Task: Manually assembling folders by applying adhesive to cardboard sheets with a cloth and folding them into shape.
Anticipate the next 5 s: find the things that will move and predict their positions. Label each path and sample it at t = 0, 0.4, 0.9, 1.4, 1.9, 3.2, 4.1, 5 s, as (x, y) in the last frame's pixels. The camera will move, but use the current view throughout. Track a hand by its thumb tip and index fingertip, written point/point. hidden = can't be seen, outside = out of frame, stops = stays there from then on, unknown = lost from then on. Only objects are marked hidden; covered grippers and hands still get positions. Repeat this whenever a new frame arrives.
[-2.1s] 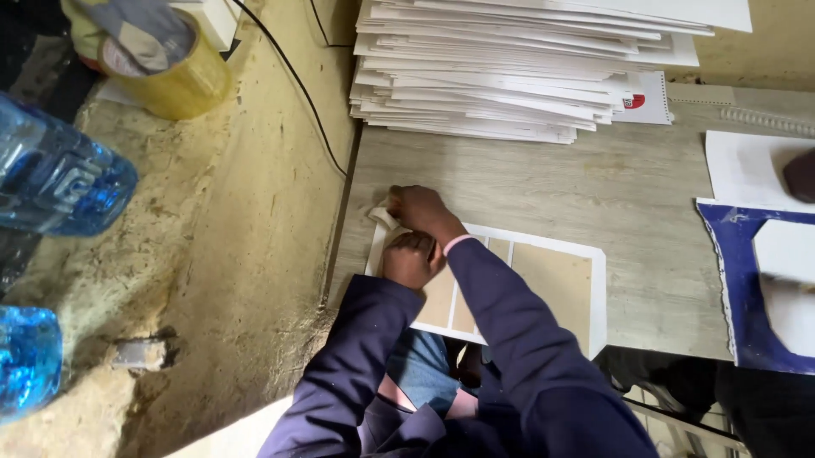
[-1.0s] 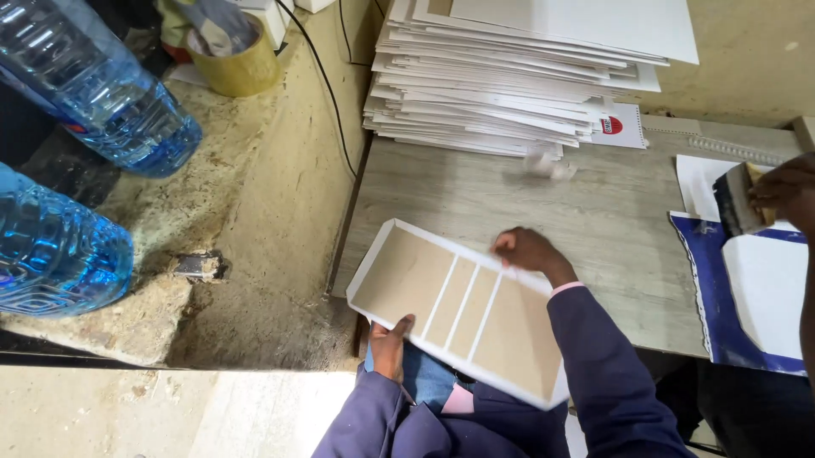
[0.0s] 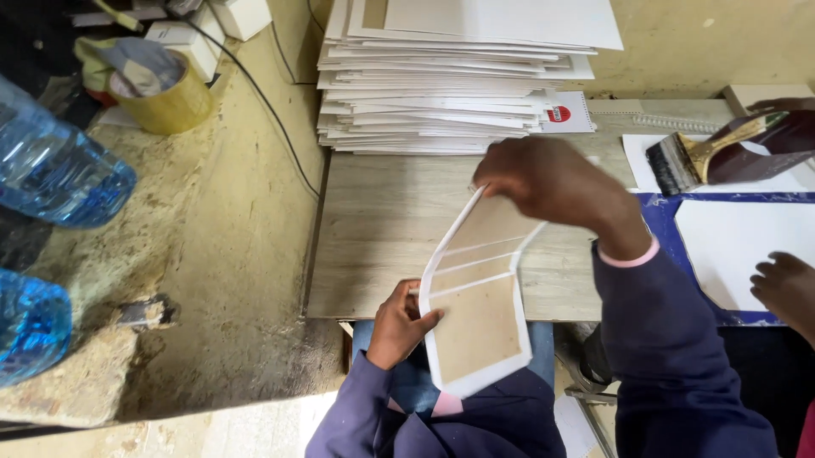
white paper-covered cardboard folder: (478, 280) (502, 251) (444, 260) (439, 262) (443, 259) (441, 258) (438, 255) (437, 262)
crumpled white cloth: (500, 168) (500, 168) (500, 168) (500, 168) (500, 168) (494, 171) (472, 177) (412, 170)
left hand: (443, 316)/(426, 290) (403, 254)/(398, 249) (382, 213)/(378, 210) (434, 228)/(430, 218) (428, 232)/(429, 216) (390, 234)/(389, 221) (388, 232)/(389, 224) (440, 329)/(420, 356)
right hand: (487, 196)/(482, 191) (574, 164)/(575, 162) (467, 230)/(479, 216) (440, 236)/(454, 214) (439, 236)/(445, 226) (487, 204)/(492, 194) (441, 220)/(438, 216) (412, 208)/(406, 184)

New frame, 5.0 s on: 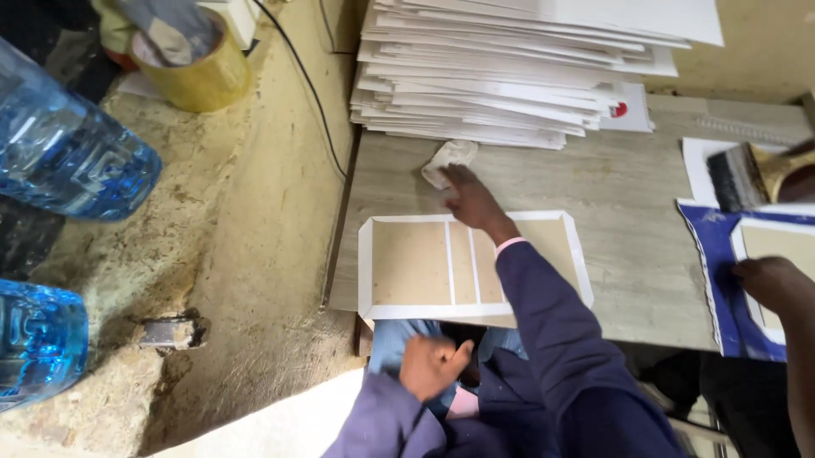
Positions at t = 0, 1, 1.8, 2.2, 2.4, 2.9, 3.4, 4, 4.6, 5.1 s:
white paper-covered cardboard folder: (469, 266) (464, 323) (483, 315) (507, 322) (511, 322) (479, 311) (481, 307) (487, 315) (491, 314) (496, 316)
crumpled white cloth: (448, 162) (481, 160) stops
left hand: (466, 339)/(442, 365) (392, 263)/(353, 255) (411, 228)/(416, 224) (473, 217)/(478, 202) (456, 176)/(454, 163) (419, 202)/(422, 196) (424, 191)/(432, 185) (437, 199)/(438, 193) (443, 207)/(442, 201) (445, 211)/(450, 207)
right hand: (442, 200)/(438, 173) (504, 261)/(501, 243) (527, 225)/(516, 221) (572, 242)/(561, 243) (568, 247)/(565, 249) (534, 210)/(529, 198) (535, 202)/(535, 189) (545, 209)/(544, 204) (554, 213)/(548, 221) (562, 216)/(555, 223)

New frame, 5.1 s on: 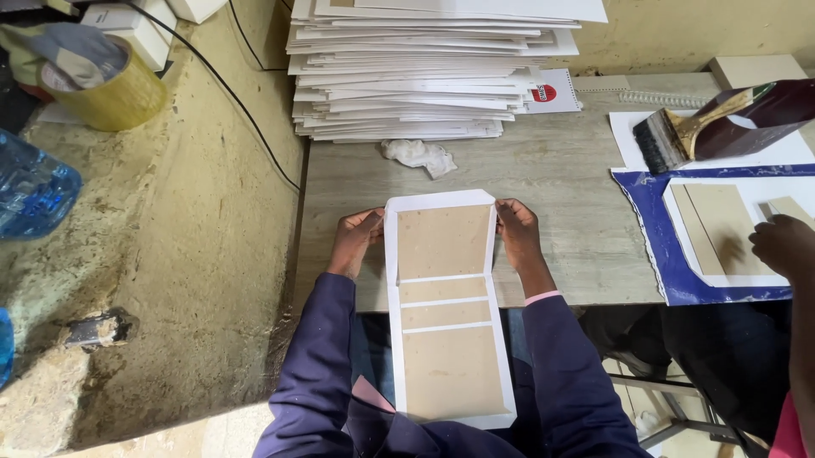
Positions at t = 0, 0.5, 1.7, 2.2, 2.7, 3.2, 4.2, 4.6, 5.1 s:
crumpled white cloth: (419, 156) (419, 156) (419, 156) (419, 156) (421, 184) (489, 206) (486, 209) (464, 148) (450, 162)
left hand: (386, 211)/(391, 207) (394, 214)/(400, 213) (411, 219)/(414, 203) (414, 219)/(419, 202) (410, 219)/(419, 209) (399, 238)/(408, 221) (389, 289)/(386, 294) (381, 348)/(378, 335) (316, 350)/(321, 341)
right hand: (497, 201)/(492, 209) (498, 205)/(487, 204) (434, 227)/(445, 194) (445, 215)/(460, 201) (447, 205)/(444, 198) (499, 236)/(498, 234) (494, 244)/(493, 243) (480, 175)/(478, 175) (404, 366)/(411, 374)

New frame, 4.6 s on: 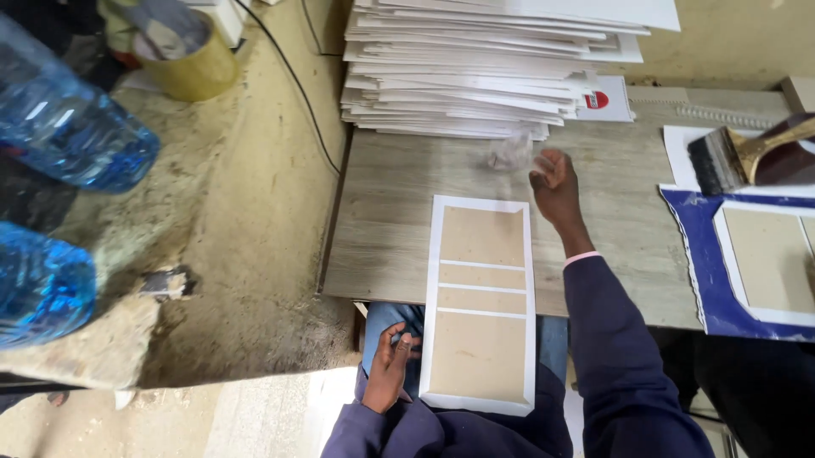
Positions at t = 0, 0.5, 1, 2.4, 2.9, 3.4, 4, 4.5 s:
white paper-covered cardboard folder: (480, 299) (485, 294) (520, 203) (474, 289) stops
crumpled white cloth: (512, 150) (495, 161) stops
left hand: (406, 337)/(403, 325) (342, 332)/(347, 323) (387, 270)/(395, 268) (431, 192)/(431, 187) (422, 207)/(427, 201) (421, 211)/(428, 205) (423, 197)/(432, 193) (439, 221)/(440, 212)
right hand: (524, 179)/(523, 179) (428, 359)/(435, 367) (652, 134)/(634, 142) (543, 198)/(540, 198) (538, 201)/(531, 203) (538, 202)/(531, 203) (527, 200)/(519, 200) (452, 218)/(459, 201)

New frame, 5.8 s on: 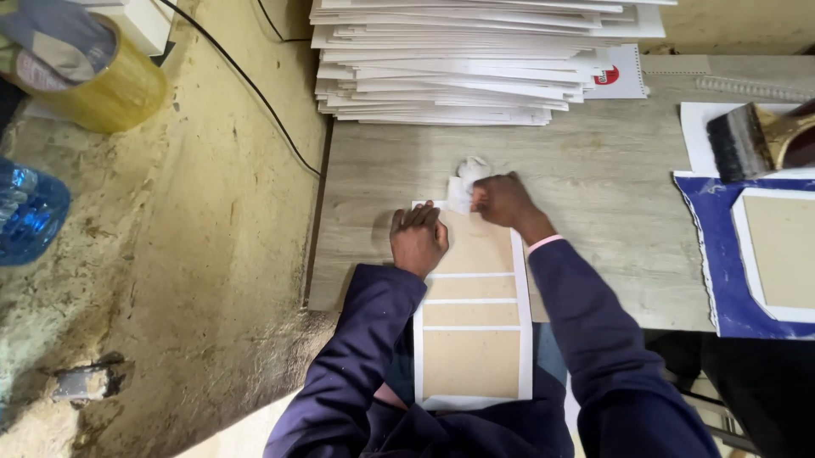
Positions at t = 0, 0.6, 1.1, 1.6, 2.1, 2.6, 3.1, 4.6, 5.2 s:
white paper-covered cardboard folder: (471, 303) (468, 302) (474, 288) (496, 232) (470, 244) (473, 232) (473, 234) stops
crumpled white cloth: (466, 184) (608, 233) (610, 235) (614, 238) (555, 235) (489, 208) (500, 263) (565, 219) (548, 186)
left hand: (435, 217)/(439, 208) (391, 335)/(396, 327) (465, 268)/(446, 231) (496, 311)/(518, 250) (441, 228)/(436, 256) (476, 234)/(443, 203) (466, 232)/(442, 204) (427, 226)/(414, 199) (450, 239)/(442, 213)
right hand: (476, 204)/(478, 203) (607, 260)/(613, 272) (604, 264)/(611, 266) (624, 262)/(630, 267) (559, 254)/(561, 247) (487, 206)/(488, 211) (485, 276)/(482, 278) (567, 211)/(575, 215) (549, 183)/(550, 181)

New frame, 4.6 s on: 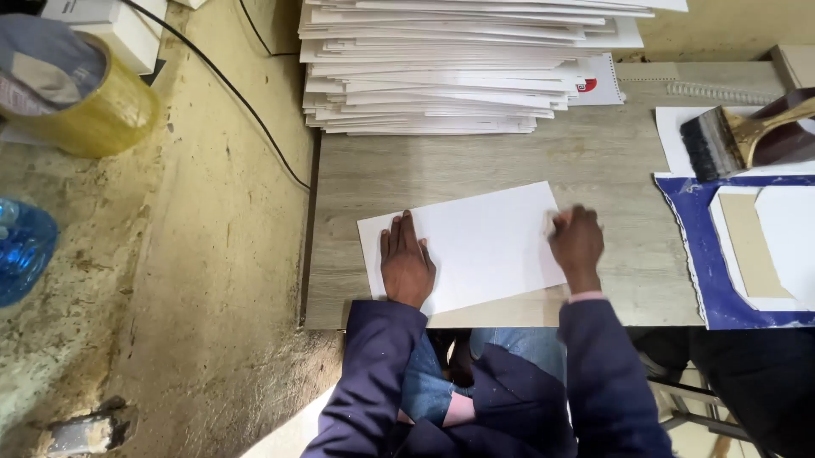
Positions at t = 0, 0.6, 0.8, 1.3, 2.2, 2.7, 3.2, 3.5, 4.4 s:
white paper-covered cardboard folder: (465, 251) (465, 251) (469, 251) (460, 256) (469, 263) (464, 257) (465, 258) (465, 264) (470, 271)
crumpled white cloth: (554, 225) (535, 194) (456, 206) (499, 208) (401, 335) (395, 311) (422, 273) (473, 252) (352, 302)
left hand: (422, 240)/(407, 214) (445, 253)/(436, 226) (473, 274)/(472, 251) (420, 268)/(407, 238) (353, 295)/(369, 282) (376, 239)/(383, 227) (376, 240)/(381, 226) (390, 245)/(388, 230) (348, 297)/(350, 284)
right hand: (556, 218)/(564, 221) (535, 191)/(536, 189) (453, 200)/(454, 201) (494, 204)/(497, 205) (412, 319)/(404, 314) (401, 292)/(404, 295) (416, 274)/(415, 281) (474, 252)/(473, 254) (407, 343)/(398, 314)

